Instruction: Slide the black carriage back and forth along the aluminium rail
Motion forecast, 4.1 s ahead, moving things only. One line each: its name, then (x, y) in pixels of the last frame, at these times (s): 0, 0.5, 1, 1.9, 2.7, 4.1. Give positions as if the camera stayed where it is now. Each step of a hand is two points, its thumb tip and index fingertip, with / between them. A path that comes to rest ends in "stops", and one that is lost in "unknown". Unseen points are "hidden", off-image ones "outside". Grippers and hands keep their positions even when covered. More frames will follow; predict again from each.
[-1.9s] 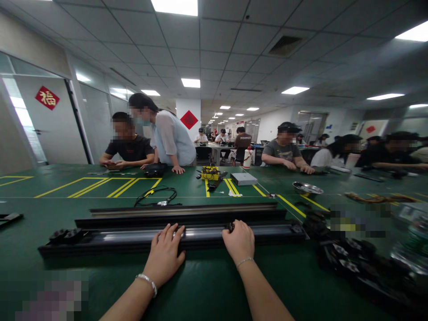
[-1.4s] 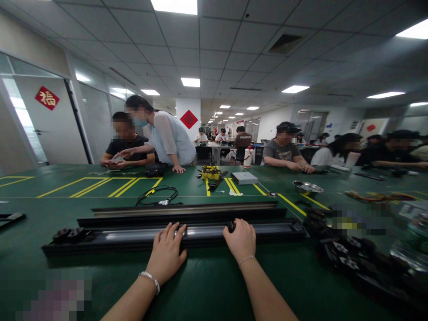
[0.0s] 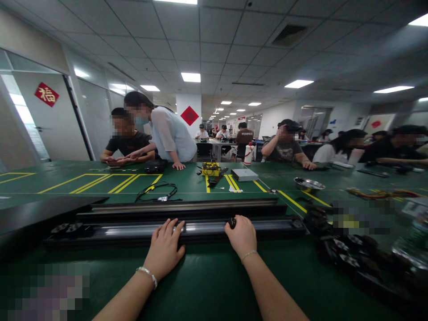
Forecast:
black carriage with knob: (233, 222) (234, 222) (235, 222) (240, 222) (242, 221) (247, 221)
right hand: (230, 223)/(232, 223) (232, 223)/(234, 220) (233, 223)/(235, 221) (238, 223)/(240, 221) (240, 223)/(242, 220) (244, 223)/(246, 220)

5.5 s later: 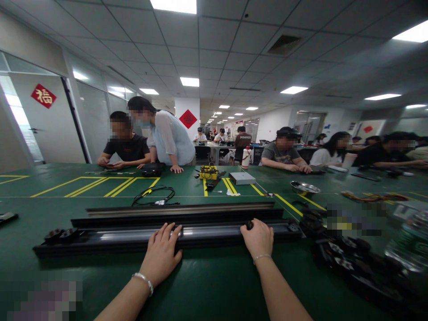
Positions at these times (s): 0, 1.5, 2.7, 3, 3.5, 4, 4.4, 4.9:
black carriage with knob: (249, 225) (254, 225) (257, 224) (258, 224) stops
right hand: (247, 227)/(250, 223) (251, 227)/(256, 224) (254, 228)/(257, 223) (255, 227)/(259, 222) (256, 227)/(262, 220) stops

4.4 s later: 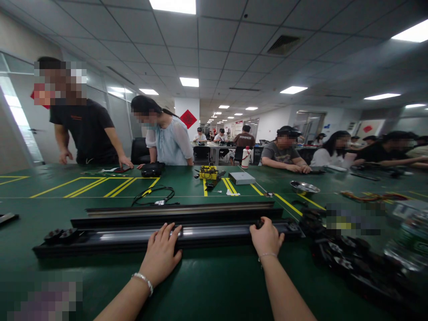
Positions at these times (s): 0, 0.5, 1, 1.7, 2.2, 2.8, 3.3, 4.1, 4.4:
black carriage with knob: (259, 224) (260, 223) (261, 223) (261, 223) (264, 223) (266, 223) (267, 222) stops
right hand: (256, 226)/(261, 220) (258, 227)/(261, 220) (258, 227)/(261, 220) (261, 227)/(262, 220) (262, 227)/(264, 220) (264, 227)/(266, 220) (265, 226)/(267, 220) (268, 226)/(271, 220) (268, 225)/(272, 220)

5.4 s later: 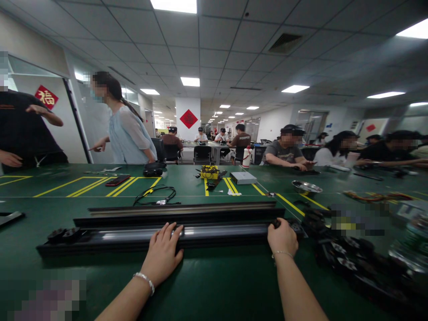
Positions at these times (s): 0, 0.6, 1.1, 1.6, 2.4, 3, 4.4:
black carriage with knob: (276, 224) (280, 225) (282, 225) (284, 225) (284, 224) (284, 224) (291, 224)
left hand: (177, 248)/(182, 227) (177, 248)/(183, 230) (178, 248)/(179, 237) stops
right hand: (275, 225)/(278, 220) (277, 225)/(282, 221) (278, 226)/(283, 222) (281, 225)/(285, 222) (281, 225)/(284, 221) (282, 224)/(286, 221) (287, 224)/(291, 221)

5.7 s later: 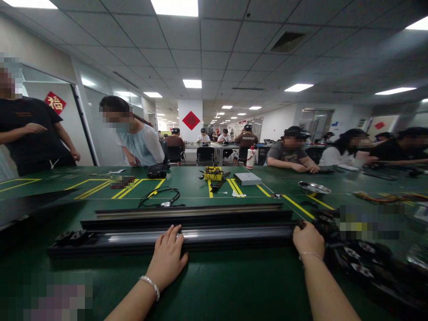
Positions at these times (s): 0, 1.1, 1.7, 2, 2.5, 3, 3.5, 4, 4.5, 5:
black carriage with knob: (302, 226) (310, 224) (313, 223) (316, 227) (315, 233) stops
black carriage with knob: (78, 235) (78, 235) (78, 235) (78, 235) (78, 235) (78, 235) (78, 235) (86, 235) (90, 235) (95, 232)
left hand: (183, 251)/(184, 241) (182, 252)/(183, 241) (182, 253)/(183, 243) (182, 252)/(185, 239) (185, 243)/(184, 231) (143, 220)/(126, 214) (96, 232)/(94, 227) (100, 234)/(93, 229) (100, 234)/(96, 230) (99, 234)/(95, 225)
right hand: (298, 226)/(302, 225) (309, 227)/(307, 220) (311, 226)/(308, 223) (316, 219)/(313, 216) (236, 223)/(236, 212) (225, 232)/(221, 222) stops

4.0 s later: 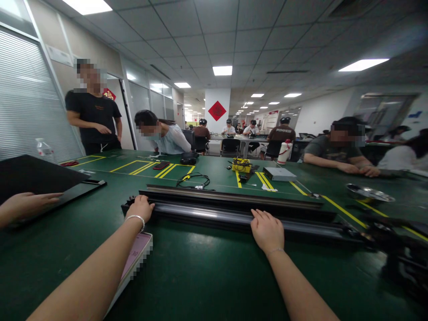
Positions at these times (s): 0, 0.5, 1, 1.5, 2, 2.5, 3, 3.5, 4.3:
black carriage with knob: (144, 202) (146, 202) (148, 201) (149, 200) (149, 201) (149, 202) (150, 202) stops

